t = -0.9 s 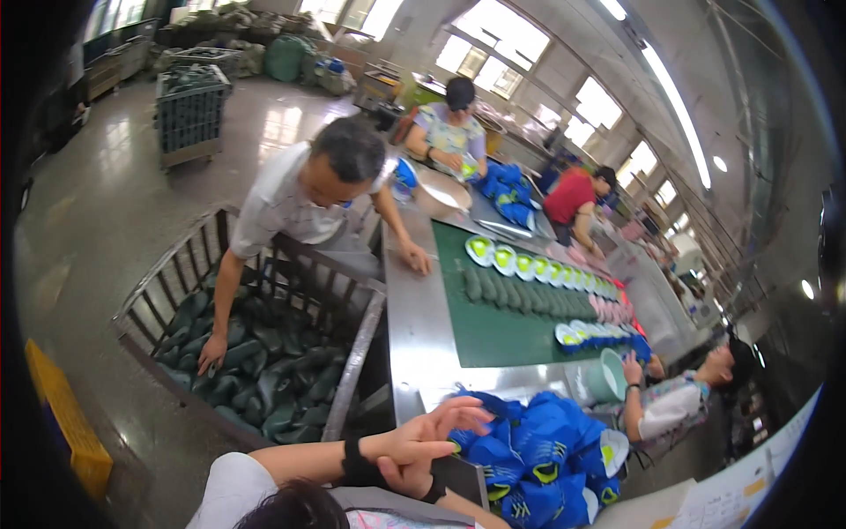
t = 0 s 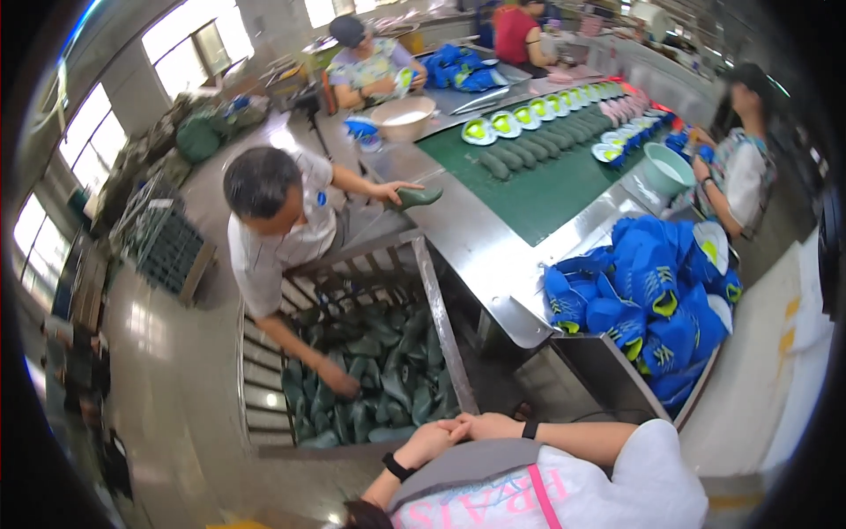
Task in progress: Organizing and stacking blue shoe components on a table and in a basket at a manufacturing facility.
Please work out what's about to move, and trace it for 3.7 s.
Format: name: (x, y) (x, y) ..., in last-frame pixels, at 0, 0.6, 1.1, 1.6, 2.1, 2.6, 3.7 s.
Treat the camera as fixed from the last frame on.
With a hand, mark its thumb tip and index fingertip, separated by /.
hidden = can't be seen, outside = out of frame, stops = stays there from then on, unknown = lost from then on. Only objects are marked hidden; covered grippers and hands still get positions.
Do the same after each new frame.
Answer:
left hand: (466, 426)/(461, 434) (434, 443)/(434, 447) (442, 469)/(450, 450) (443, 470)/(451, 449) (431, 454)/(430, 435) (424, 446)/(416, 427) (422, 439)/(419, 429)
right hand: (464, 442)/(452, 427) (434, 455)/(435, 447) (532, 518)/(537, 513) outside outside (557, 526)/(558, 526) (558, 525)/(557, 524)

